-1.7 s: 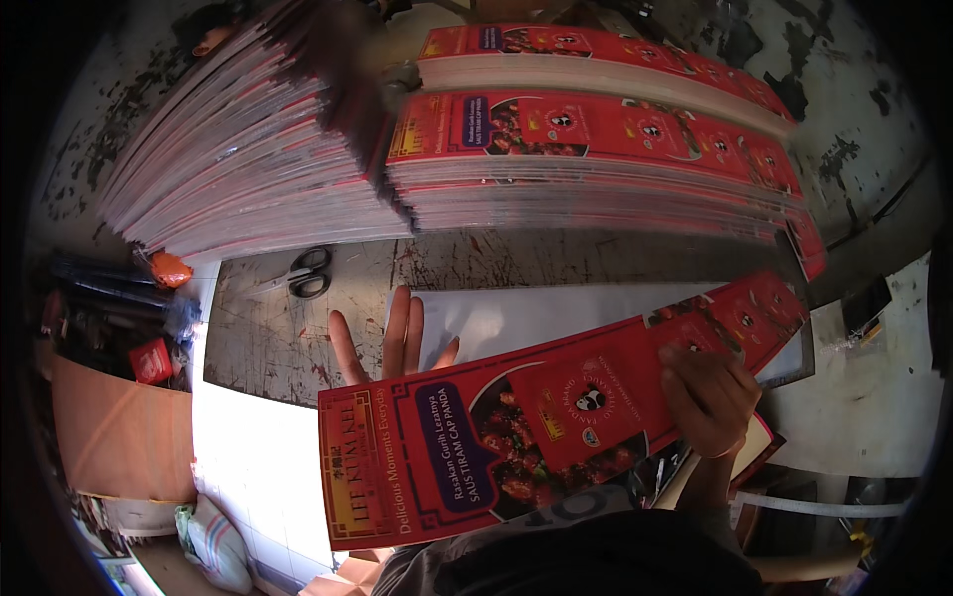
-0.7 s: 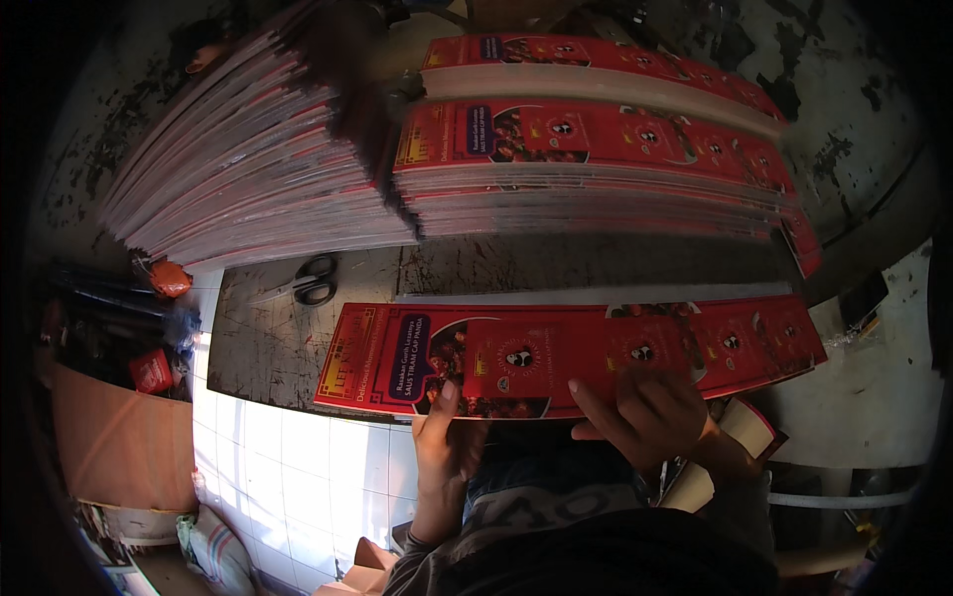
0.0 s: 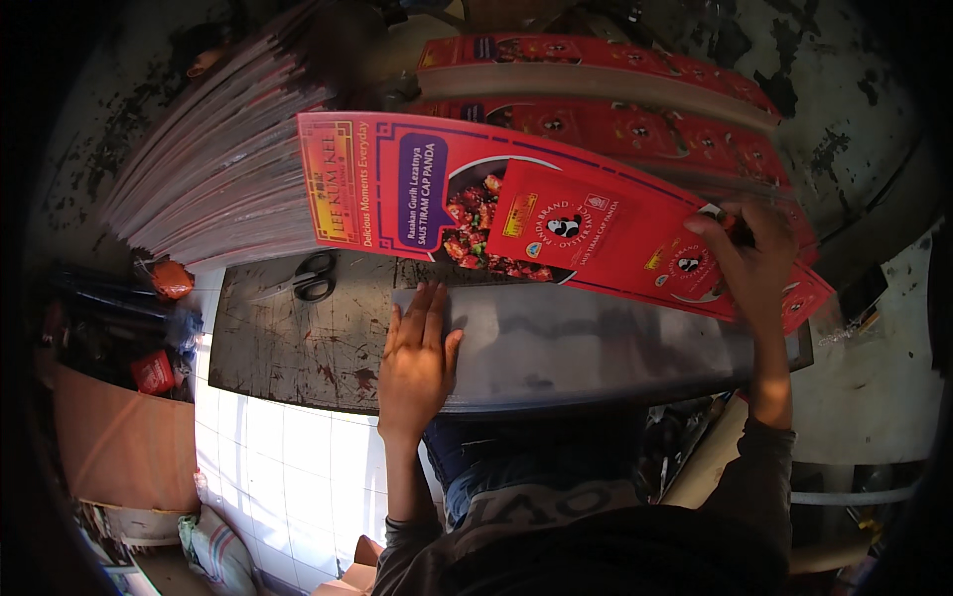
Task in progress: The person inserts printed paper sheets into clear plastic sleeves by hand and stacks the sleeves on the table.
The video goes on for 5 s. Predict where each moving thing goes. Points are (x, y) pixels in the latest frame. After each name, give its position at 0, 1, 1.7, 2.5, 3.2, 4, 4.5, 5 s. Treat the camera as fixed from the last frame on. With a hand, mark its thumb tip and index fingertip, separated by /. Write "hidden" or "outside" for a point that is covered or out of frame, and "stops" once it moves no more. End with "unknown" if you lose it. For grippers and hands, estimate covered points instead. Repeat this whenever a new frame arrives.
red printed paper sheet: (596, 226) (566, 216) (338, 254) (616, 259) (607, 245) (605, 212) (503, 178) (384, 283)
left hand: (461, 330)/(437, 288) (443, 323)/(447, 284) (433, 335)/(460, 305) (404, 295)/(394, 300) (366, 287)/(375, 300) (506, 329)/(481, 284) (472, 318)/(476, 302) (476, 332)/(486, 306)
right hand: (685, 220)/(723, 215) (507, 187)/(546, 146) (211, 196)/(270, 147) (654, 238)/(684, 234) (643, 236)/(673, 227) (642, 188)/(676, 173) (464, 138)/(512, 97) (250, 235)/(323, 181)

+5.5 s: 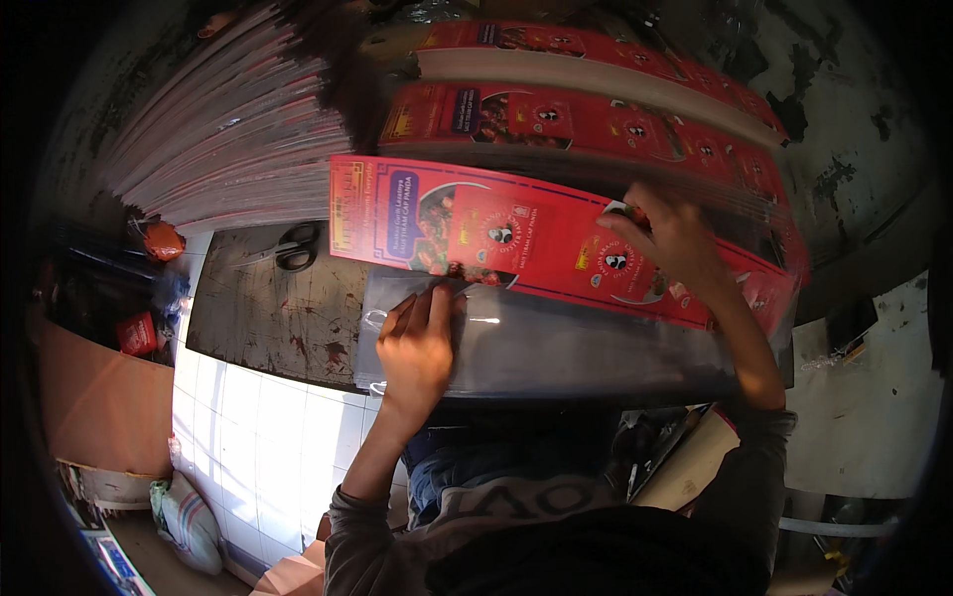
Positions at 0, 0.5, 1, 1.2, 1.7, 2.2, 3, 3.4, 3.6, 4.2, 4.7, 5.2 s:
red printed paper sheet: (566, 243) (607, 255) (592, 254) (593, 254) (594, 255) (589, 272) (577, 281) (567, 285) (569, 293) (567, 287) (585, 282) (592, 311)
clear plastic sleeve: (573, 340) (575, 335) (553, 332) (550, 333) (555, 334) (568, 352) (545, 355) (542, 354) (547, 343) (567, 303) (578, 291) (584, 316)
left hand: (455, 303)/(443, 295) (392, 298)/(381, 294) (381, 274)/(367, 259) (380, 275)/(370, 262) (380, 279)/(395, 277) (375, 290)/(391, 284) (367, 275)/(389, 292) (371, 275)/(400, 292) (379, 281)/(396, 289) (396, 283)/(374, 236) (431, 299)/(420, 242) (422, 307)/(402, 264)
right hand: (602, 224)/(635, 216) (636, 243)/(666, 231) (638, 243)/(670, 234) (643, 249)/(674, 236) (646, 256)/(667, 220) (591, 264)/(627, 234) (572, 258)/(608, 231) (573, 270)/(609, 241) (563, 277)/(595, 248) (672, 293)/(677, 232) (719, 310)/(740, 271) (718, 313)/(745, 292)

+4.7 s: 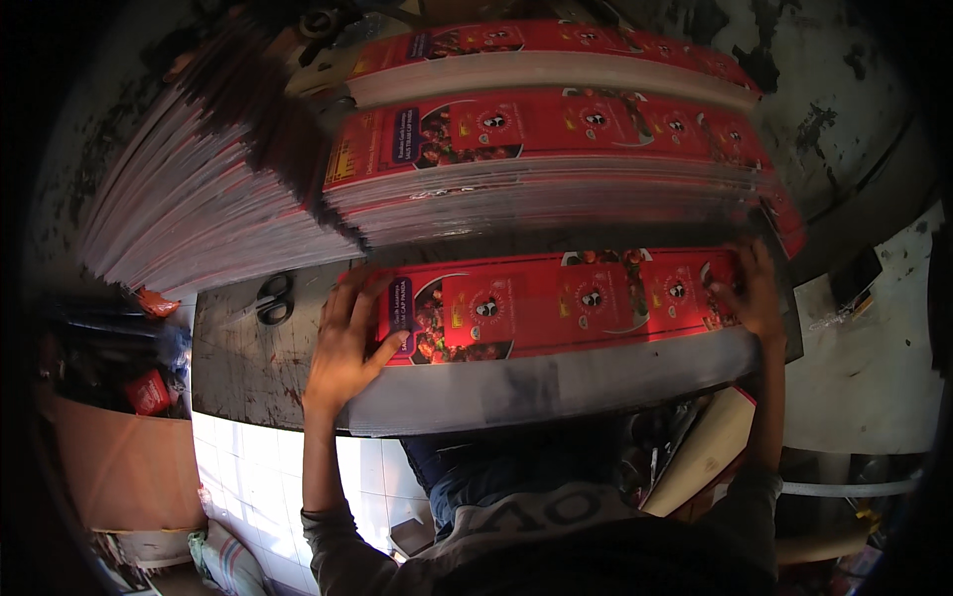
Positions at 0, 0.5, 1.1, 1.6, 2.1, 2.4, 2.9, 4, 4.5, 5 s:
red printed paper sheet: (551, 304) (559, 338) (557, 350) (559, 362) (559, 126) (544, 141) (543, 121) stops
clear plastic sleeve: (551, 307) (559, 335) (557, 345) (560, 357) (559, 120) (544, 141) (543, 121) stops
red printed paper sheet: (548, 37) (548, 37) (548, 37) (548, 37) (548, 37) (548, 37) (548, 37) (593, 194) (595, 198) (495, 247)
left hand: (407, 335)/(386, 279) (400, 343)/(374, 304) (393, 335)/(373, 324) (376, 322)/(363, 321) (354, 94)/(326, 64) (447, 218)/(442, 160) (446, 183)/(439, 131) (367, 191)/(375, 170) (432, 358)/(411, 310) (429, 348)/(424, 307)
right hand: (713, 289)/(730, 245) (712, 293)/(738, 266) (713, 289)/(739, 276) (718, 284)/(738, 278) (743, 89)/(758, 82) (652, 190)/(660, 140) (605, 88)/(608, 47) (629, 204)/(645, 153) (635, 194)/(688, 180) (504, 235)/(562, 197)

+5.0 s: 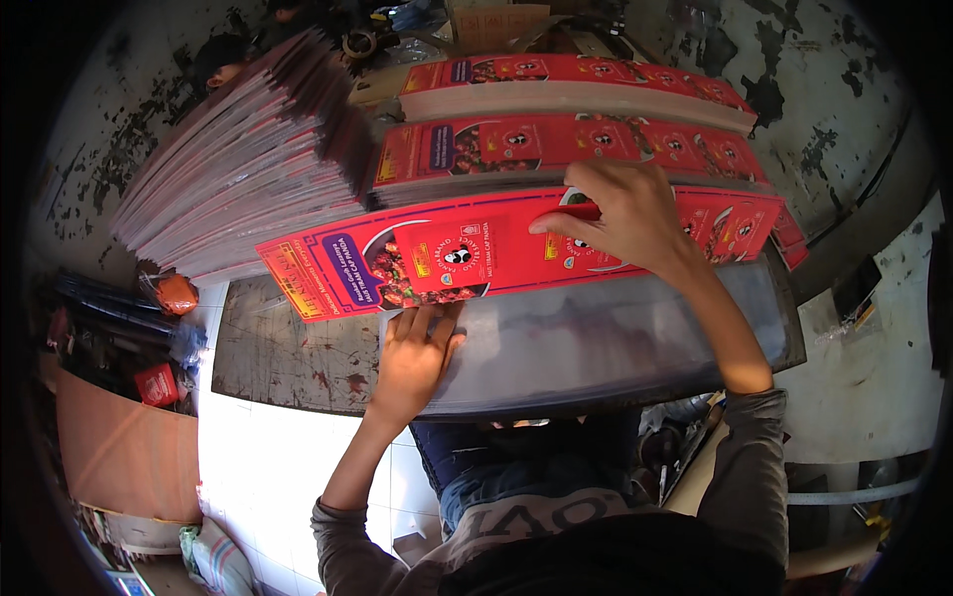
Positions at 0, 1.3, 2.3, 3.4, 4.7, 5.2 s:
red printed paper sheet: (529, 241) (425, 221) (508, 239) (605, 264) (590, 265) (592, 266)
left hand: (460, 337)/(458, 298) (447, 336)/(449, 323) (442, 325)/(422, 318) (418, 336)/(382, 284) (399, 316)/(409, 318) (382, 307)/(397, 317)
right hand: (538, 229)/(586, 199) (313, 201)/(363, 165) (521, 222)/(565, 206) (628, 251)/(657, 237) (621, 250)/(655, 234) (624, 257)/(661, 233)

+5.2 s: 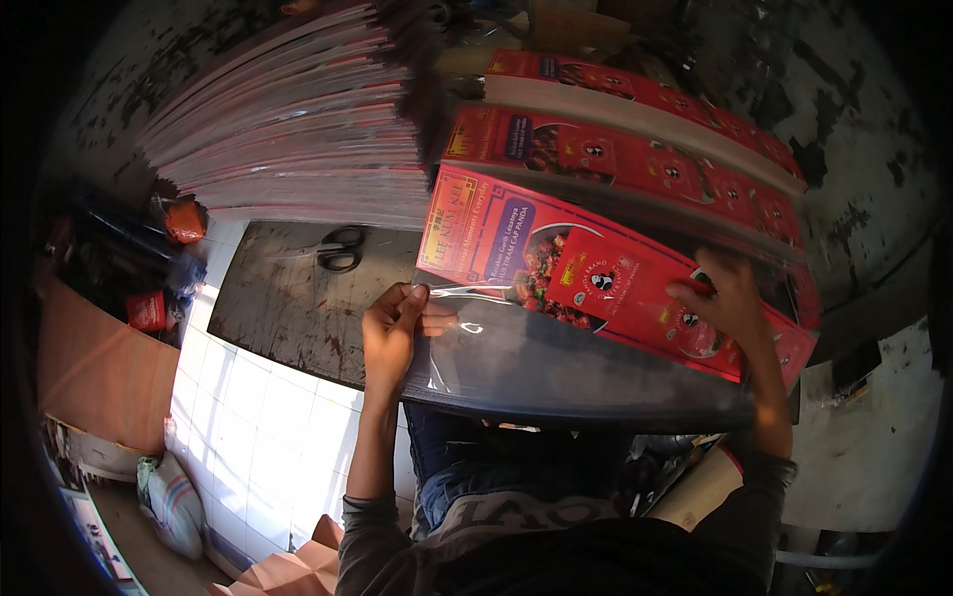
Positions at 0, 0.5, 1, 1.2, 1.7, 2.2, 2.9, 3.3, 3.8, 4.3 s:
red printed paper sheet: (640, 292) (648, 304) (647, 305) (640, 362) (642, 301) (640, 315) (637, 324) (632, 346) (637, 364) (612, 339)
clear plastic sleeve: (596, 362) (600, 370) (597, 369) (623, 383) (614, 362) (606, 365) (611, 369) (613, 370) (630, 368) (612, 336)
left hand: (419, 285)/(431, 298) (423, 285)/(436, 297) (416, 286)/(432, 296) (402, 274)/(416, 281) (453, 299)/(461, 292) (447, 304)/(457, 305) (448, 308)/(456, 314) (448, 308)/(454, 315) (443, 295)/(451, 303) (488, 319)/(474, 267)
right hand: (667, 289)/(704, 275) (679, 304)/(716, 289) (676, 312)/(713, 297) (661, 342)/(692, 322) (655, 283)/(680, 275) (573, 281)/(577, 242) (573, 317)/(577, 257) (578, 341)/(574, 288) (597, 349)/(581, 295) (732, 337)/(749, 310)

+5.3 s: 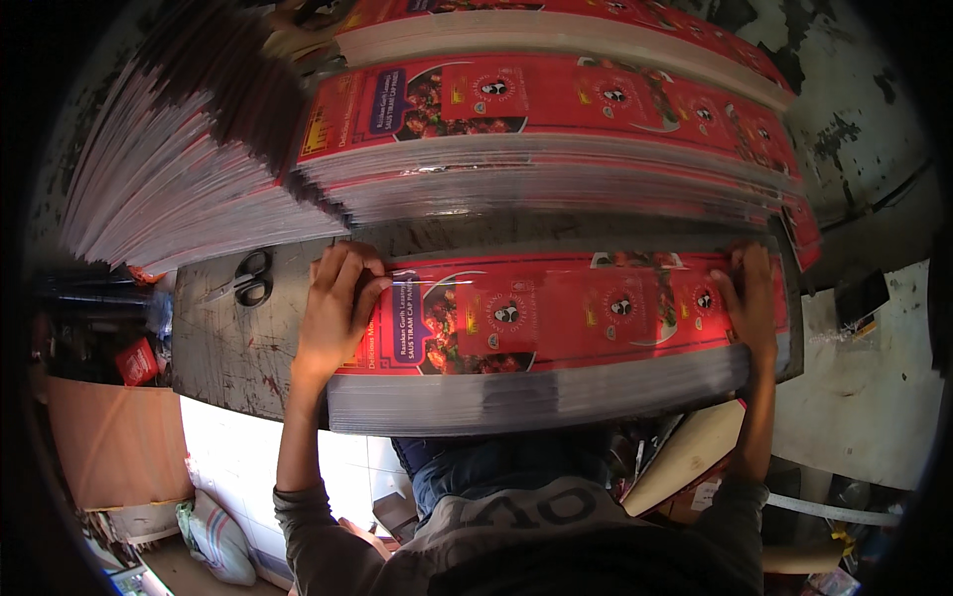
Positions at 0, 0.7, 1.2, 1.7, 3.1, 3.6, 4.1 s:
red printed paper sheet: (563, 313) (563, 321) (556, 344) (581, 95) (564, 92) stops
clear plastic sleeve: (563, 308) (563, 313) (557, 334) (581, 95) (564, 92) stops
left hand: (383, 281)/(375, 273) (380, 273)/(372, 267) (310, 315)/(296, 309) (416, 117)/(403, 49) (449, 332)/(436, 271) (448, 327)/(438, 273) (446, 325)/(437, 272)
right hand: (714, 272)/(734, 260) (720, 266)/(739, 267) (767, 291)/(788, 290) (720, 95)/(732, 78) (634, 303)/(645, 241) (547, 31)/outside (574, 39)/(575, 13)

